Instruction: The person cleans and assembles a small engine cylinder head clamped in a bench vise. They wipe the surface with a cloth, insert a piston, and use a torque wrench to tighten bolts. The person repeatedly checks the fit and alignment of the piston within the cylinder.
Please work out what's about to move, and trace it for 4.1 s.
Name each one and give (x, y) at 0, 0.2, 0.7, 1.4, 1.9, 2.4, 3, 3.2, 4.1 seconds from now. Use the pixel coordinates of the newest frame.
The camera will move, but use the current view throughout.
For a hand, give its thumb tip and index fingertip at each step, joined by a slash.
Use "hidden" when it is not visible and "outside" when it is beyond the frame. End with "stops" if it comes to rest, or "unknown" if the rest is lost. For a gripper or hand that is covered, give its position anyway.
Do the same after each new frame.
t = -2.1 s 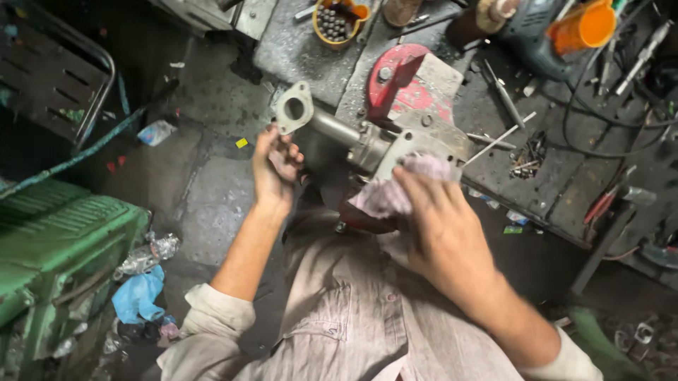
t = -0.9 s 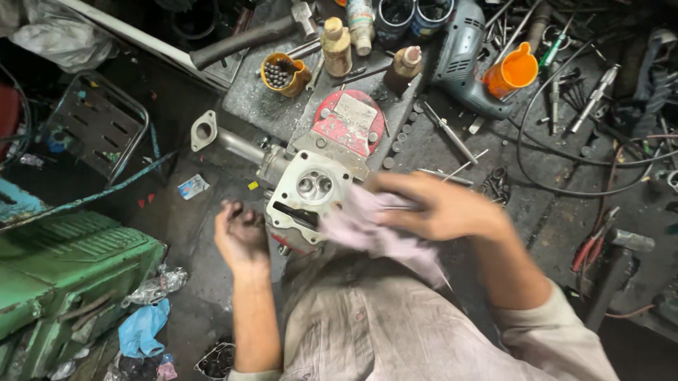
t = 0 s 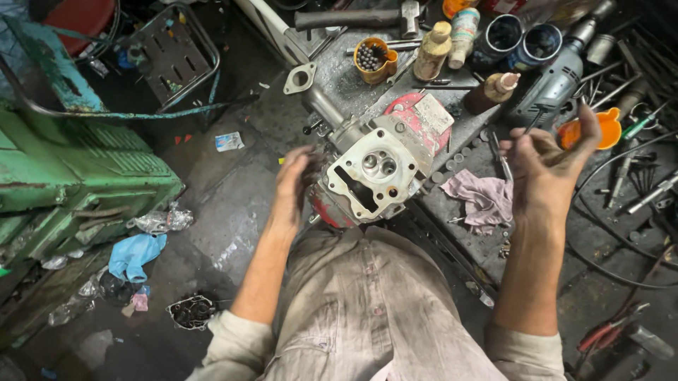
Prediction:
small dark abrasive piece: (519, 135) (445, 158) (391, 157) (386, 173) (380, 164) (379, 165) (381, 168) (382, 168) (449, 127)
left hand: (304, 160)/(313, 148) (339, 157)/(344, 137) (348, 159)/(356, 129) (349, 158)/(357, 129) (352, 156)/(341, 127) (353, 157)/(357, 132) (351, 158)/(356, 130) (351, 157)/(353, 128) (352, 160)/(350, 130)
right hand: (521, 144)/(561, 127) (459, 148)/(484, 137) (395, 161)/(416, 169) (375, 195)/(386, 178) (373, 193)/(379, 170) (379, 201)/(377, 168) (376, 195)/(382, 175) (380, 192)/(383, 176) (460, 131)/(456, 140)

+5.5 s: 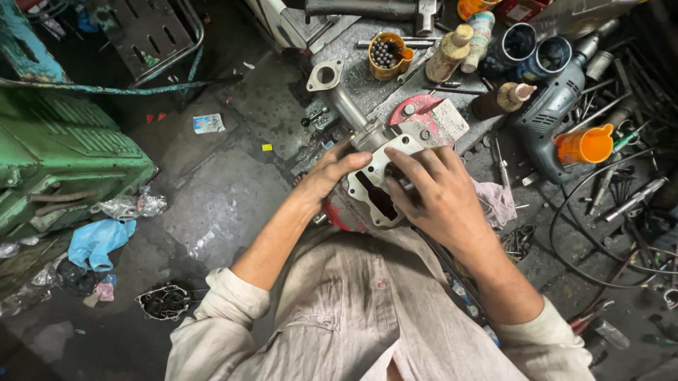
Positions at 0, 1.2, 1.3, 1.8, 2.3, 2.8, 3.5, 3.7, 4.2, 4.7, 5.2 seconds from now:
left hand: (364, 158)/(374, 138) (365, 158)/(360, 130) (366, 159)/(360, 131) (369, 159)/(368, 143) (373, 125)/(364, 147) (369, 118)/(368, 141) (386, 117)/(390, 133) (381, 128)/(388, 138) (318, 160)/(325, 152) (297, 246)/(300, 260) (331, 252)/(307, 248)
right hand: (391, 185)/(388, 150) (383, 207)/(381, 170) (387, 208)/(384, 171) (399, 200)/(392, 177) (388, 205)/(385, 178) (388, 196)/(398, 164) (506, 241)/(508, 214) (635, 205)/(644, 191) (484, 147)/(492, 141) (483, 158)/(488, 152) (408, 192)/(404, 162)

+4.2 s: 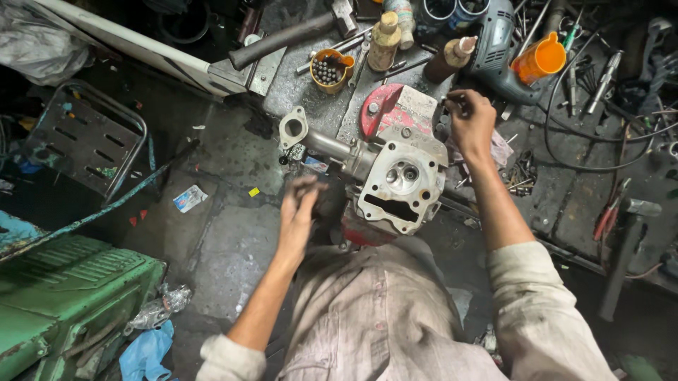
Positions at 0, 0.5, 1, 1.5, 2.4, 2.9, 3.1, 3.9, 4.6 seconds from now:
pink cloth rag: (498, 150) (498, 150) (498, 150) (498, 150) (498, 150) (464, 142) (461, 143) (521, 200) (609, 173)
left hand: (313, 193)/(315, 183) (329, 274)/(337, 283) (361, 262)/(337, 269) (409, 228)/(397, 219) (381, 238)/(372, 233) (368, 257)/(354, 265) (366, 258)/(353, 259) (537, 190)/(528, 163) (606, 217)/(588, 171)
right hand: (449, 106)/(453, 98) (458, 125)/(460, 118) (411, 190)/(396, 168) (423, 180)/(418, 151) (439, 172)/(441, 163) (452, 167)/(448, 154) (454, 161)/(462, 146) (527, 197)/(538, 157) (650, 155)/(631, 138)

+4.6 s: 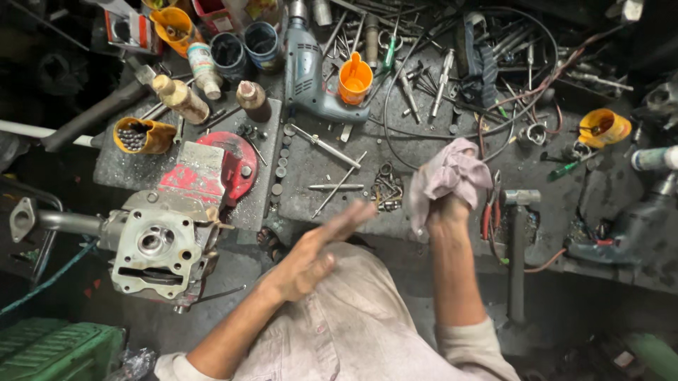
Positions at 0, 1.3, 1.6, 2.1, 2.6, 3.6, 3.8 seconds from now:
pink cloth rag: (449, 178) (428, 159) (386, 190) (409, 204) (483, 191) (335, 226) (371, 177)
left hand: (326, 257)/(357, 197) (291, 176)/(340, 117) (398, 251)/(366, 156) (404, 283)/(409, 203) (370, 295)/(384, 232) (322, 300)/(308, 292) (276, 335)/(260, 326)
right hand: (466, 156)/(464, 138) (433, 148)/(435, 123) (397, 162)/(389, 152) (413, 174)/(394, 196) (493, 172)/(470, 175) (327, 200)/(322, 199) (343, 162)/(348, 145)

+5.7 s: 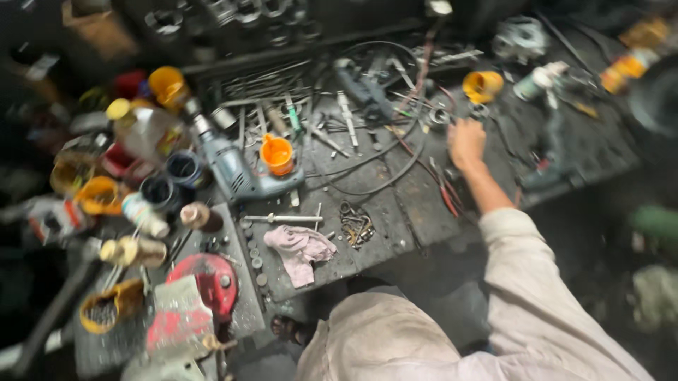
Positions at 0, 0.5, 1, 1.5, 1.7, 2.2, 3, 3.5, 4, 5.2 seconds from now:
pink cloth rag: (299, 250) (299, 250) (296, 247) (299, 257) (299, 260) (300, 253) (295, 231) (280, 242) stops
thin steel engine valve: hidden hidden (341, 244) (316, 251) (289, 263) (293, 249) (357, 228) (274, 303) (153, 380) outside
right hand: (448, 124)/(455, 118) (455, 119)/(455, 120) (350, 242)/(350, 240) (323, 253)/(319, 256) (318, 253)/(310, 262) (319, 247)/(317, 255) (381, 238)/(380, 232) (279, 271)/(254, 267) (144, 370)/(140, 353) (189, 373)/outside

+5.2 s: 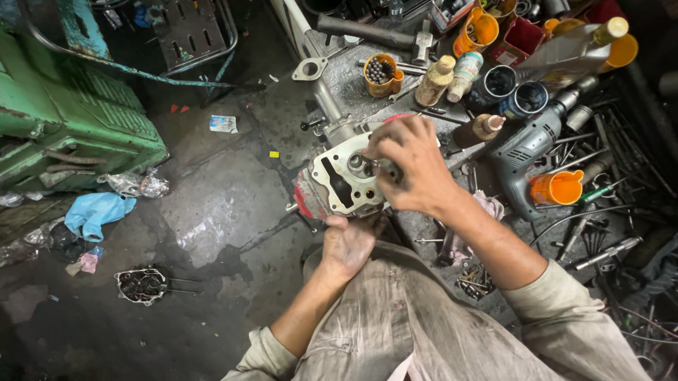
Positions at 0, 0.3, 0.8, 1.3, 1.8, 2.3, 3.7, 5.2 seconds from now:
metal cylinder head with intake pipe: (355, 175) (355, 175) (355, 175) (355, 175) (355, 175) (356, 164) (323, 95) hidden
steel vise handle: (301, 216) (301, 216) (301, 216) (301, 216) (300, 206) (284, 213) (285, 207) hidden
left hand: (336, 222)/(363, 191) (334, 221)/(362, 188) (334, 220)/(363, 184) (351, 221)/(369, 196) (328, 241)/(329, 223) (305, 225)/(301, 218) (271, 96)/(281, 71) unknown
right hand: (380, 177)/(371, 161) (383, 191)/(372, 168) (384, 192)/(367, 173) (389, 185)/(384, 159) (377, 209)/(412, 143) (391, 182)/(408, 142) (371, 181)/(382, 138) outside

